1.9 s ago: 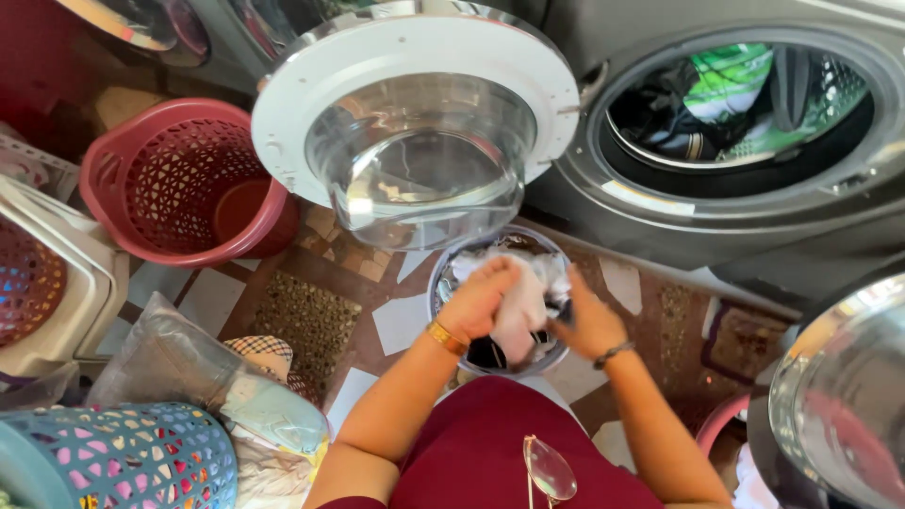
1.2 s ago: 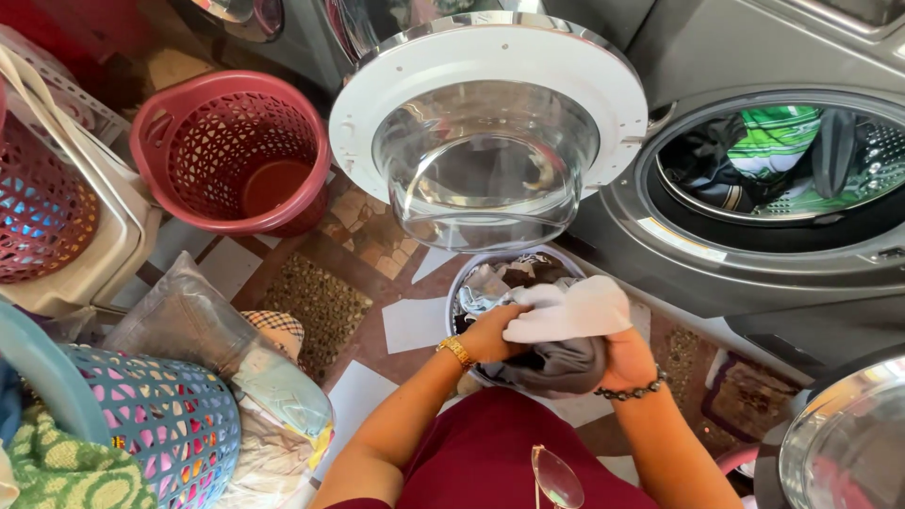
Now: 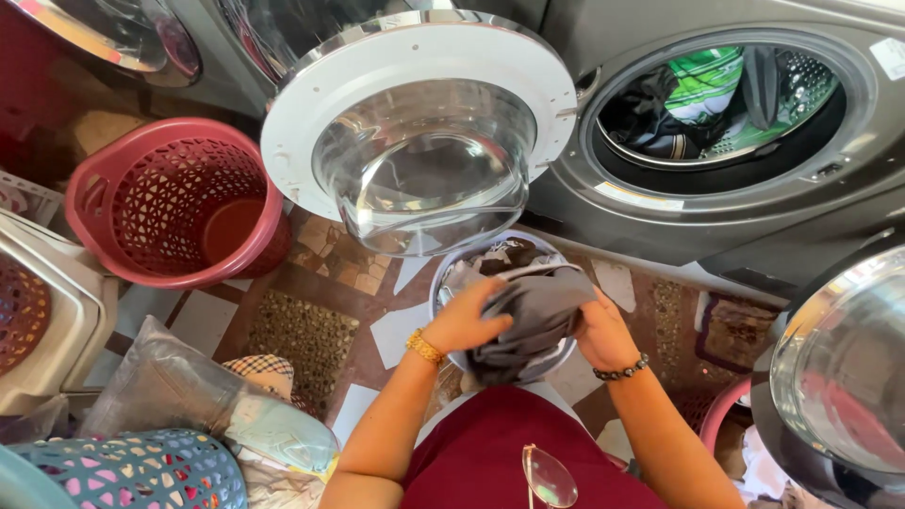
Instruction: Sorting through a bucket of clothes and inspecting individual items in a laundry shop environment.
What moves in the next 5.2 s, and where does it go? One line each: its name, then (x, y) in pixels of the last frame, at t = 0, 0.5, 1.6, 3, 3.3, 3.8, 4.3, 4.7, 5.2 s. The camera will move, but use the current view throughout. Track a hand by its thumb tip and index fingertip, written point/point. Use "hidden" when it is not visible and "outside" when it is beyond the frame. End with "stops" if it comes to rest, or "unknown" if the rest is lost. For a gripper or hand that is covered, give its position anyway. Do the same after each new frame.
dark grey garment: (530, 318) (557, 293) (579, 286) (596, 275) (577, 275) (575, 290) (594, 289) (590, 258) (602, 261)
left hand: (511, 324)/(507, 284) (497, 286)/(509, 277) (582, 263)/(586, 262) (523, 270)/(503, 259) (593, 320)/(582, 298) (575, 273)/(587, 245) (604, 286)/(609, 271) (523, 221)/(515, 190) (508, 227)/(487, 215)
right hand: (576, 298)/(568, 275) (625, 282)/(626, 266) (599, 287)/(603, 280) (661, 269)/(655, 255) (592, 310)/(594, 295) (581, 321)/(588, 299) (587, 321)/(579, 285) (734, 241)/(732, 214) (793, 231)/(774, 194)

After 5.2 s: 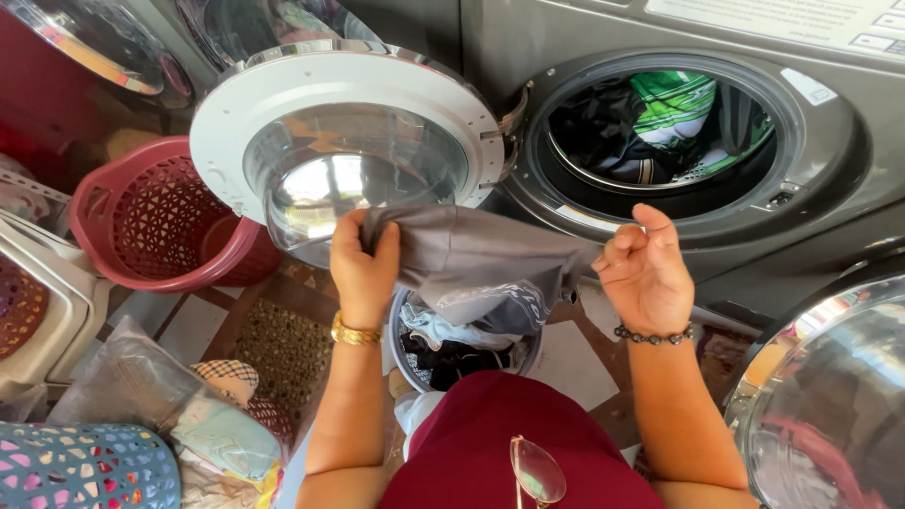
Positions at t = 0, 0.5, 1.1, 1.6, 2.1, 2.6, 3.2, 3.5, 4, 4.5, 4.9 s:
dark grey garment: (478, 262) (495, 296) (511, 285) (505, 305) (470, 275) (487, 287) (512, 287) (488, 311) (473, 308) (428, 322) (408, 319)
left hand: (394, 224)/(374, 212) (499, 280)/(499, 279) (481, 298)/(487, 302) (469, 274)/(499, 282) (418, 229)/(444, 197) (460, 290)/(460, 271) (486, 290)/(488, 290) (504, 296)/(508, 290) (455, 310)/(469, 307) (420, 344)/(432, 322) (393, 323)/(409, 303)
right hand: (659, 242)/(646, 206) (513, 302)/(516, 282) (531, 301)/(529, 255) (524, 319)/(529, 256) (486, 358)/(474, 309) (525, 282)/(509, 288) (556, 252)/(508, 250) (523, 288)/(471, 279) (497, 312)/(496, 270) (442, 327)/(434, 321) (422, 335)/(420, 320)

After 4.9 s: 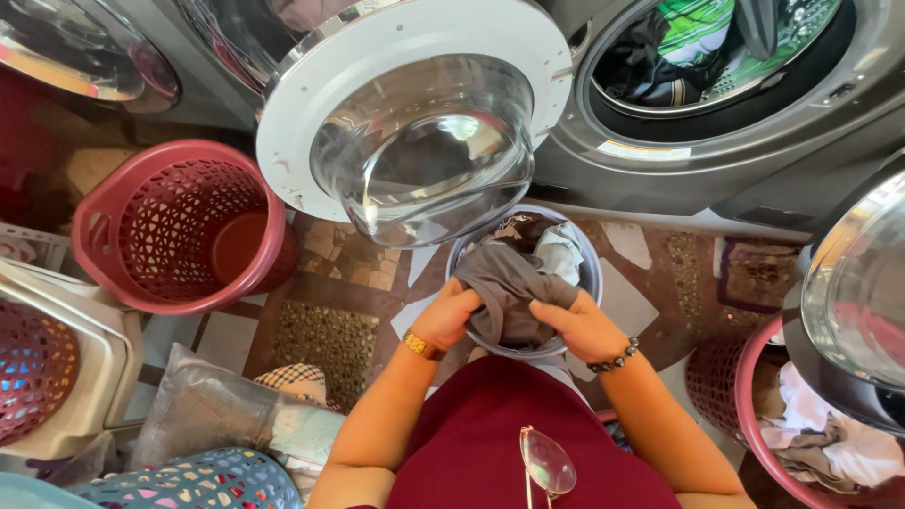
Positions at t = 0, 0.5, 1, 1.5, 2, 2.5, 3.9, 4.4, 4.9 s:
dark grey garment: (509, 290) (507, 250) (558, 267) (544, 275) (566, 219) (586, 227) (600, 226) (611, 242) (588, 231)
left hand: (494, 298)/(499, 273) (385, 226)/(369, 207) (529, 281)/(531, 268) (538, 234)/(559, 245) (463, 184)/(466, 175) (530, 214)/(532, 185) (512, 222)/(502, 215) (587, 291)/(577, 229) (589, 235)/(571, 216)
right hand: (533, 303)/(525, 288) (651, 233)/(640, 235) (526, 298)/(524, 256) (573, 295)/(580, 278) (687, 182)/(689, 174) (654, 203)/(644, 190) (626, 214)/(634, 192) (648, 221)/(632, 203) (633, 245)/(643, 208)

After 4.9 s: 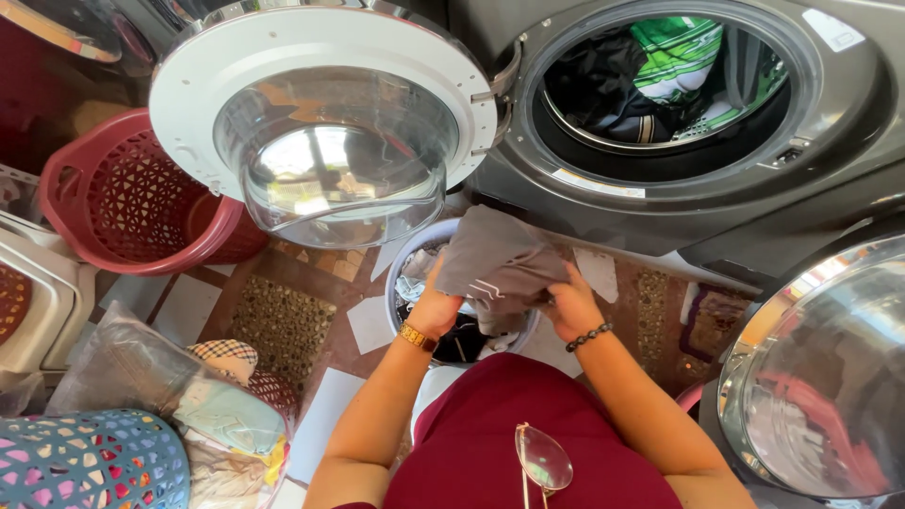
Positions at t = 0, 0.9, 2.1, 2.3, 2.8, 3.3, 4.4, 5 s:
dark grey garment: (498, 266) (509, 322) hidden hidden hidden hidden hidden hidden
black striped garment: (461, 344) (461, 344) (461, 344) (461, 344) (461, 344) (461, 344) (456, 345) (606, 111)
left hand: (487, 271)/(477, 249) (493, 336)/(485, 321) (445, 361)/(438, 359) (434, 377)/(428, 377) (406, 378)/(403, 379) (414, 368)/(411, 371) (415, 382)/(412, 384) (414, 368)/(412, 370)
right hand: (544, 288)/(565, 252) (528, 321)/(529, 333) (505, 355)/(506, 343) (515, 367)/(520, 359) (499, 375)/(503, 367) (510, 362)/(513, 360) (462, 384)/(460, 389) (720, 149)/(716, 156)

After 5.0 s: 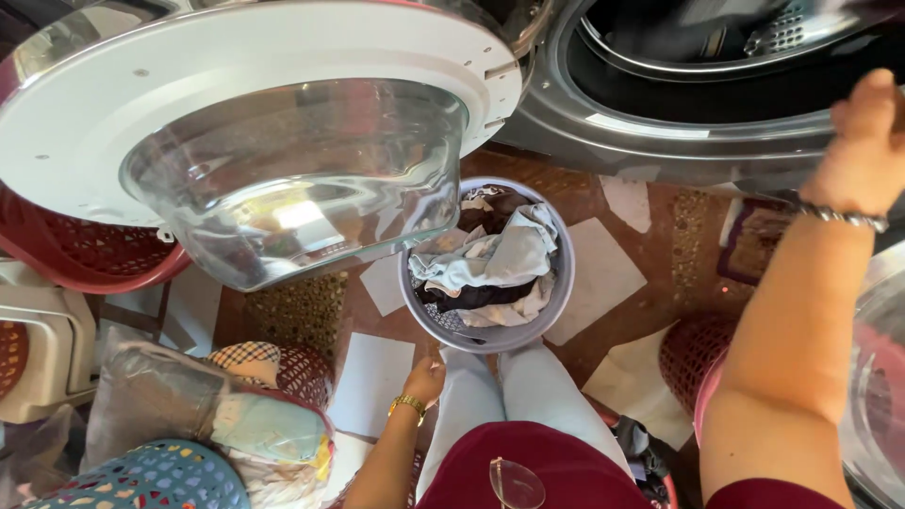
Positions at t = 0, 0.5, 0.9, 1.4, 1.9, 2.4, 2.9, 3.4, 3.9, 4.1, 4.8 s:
pale blue-grey garment: (495, 256) (495, 256) (495, 256) (495, 256) (495, 256) (492, 277) (480, 333) (487, 322) (495, 308) (484, 312) (491, 354)
left hand: (442, 370)/(440, 367) (440, 367)/(436, 363) (434, 371)/(430, 367) (449, 312)/(448, 311) (458, 296)/(459, 290) (501, 332)/(485, 335) (488, 327)/(499, 335) (483, 339)/(473, 319) (488, 330)/(479, 291) (482, 347)/(484, 311) (451, 387)/(452, 385)
right hand: (887, 85)/(866, 88) (531, 394)/(524, 380) (539, 377)/(536, 360) (565, 395)/(564, 377) (580, 414)/(581, 399) (576, 403)/(576, 387) (515, 378)/(536, 335) (528, 317)/(521, 283) (518, 327)/(525, 287) (490, 349)/(518, 299) (509, 343)/(521, 316)

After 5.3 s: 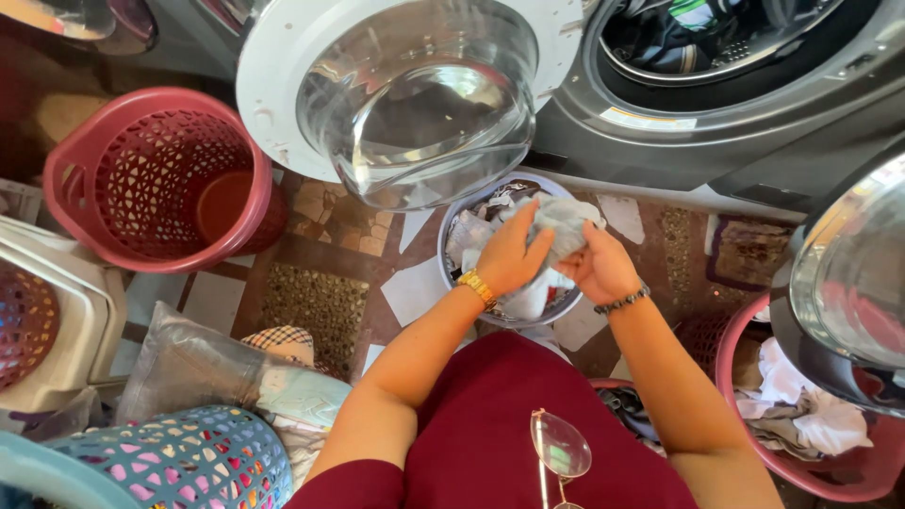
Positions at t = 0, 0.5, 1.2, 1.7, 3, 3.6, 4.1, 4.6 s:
pale blue-grey garment: (552, 247) (569, 249) (541, 245) (563, 244) (580, 194) (588, 216) (640, 214) (586, 207)
left hand: (550, 235)/(536, 205) (537, 211)/(526, 207) (526, 242)/(525, 238) (503, 228)/(508, 220) (528, 200)/(523, 188) (573, 170)/(598, 173) (609, 181)/(664, 163) (528, 183)/(516, 161)
right hand: (588, 220)/(570, 228) (570, 259)/(577, 230) (569, 261)/(569, 249) (637, 254)/(639, 234) (635, 194)/(623, 188) (610, 223)/(624, 223) (593, 222)/(599, 219) (658, 211)/(655, 208)

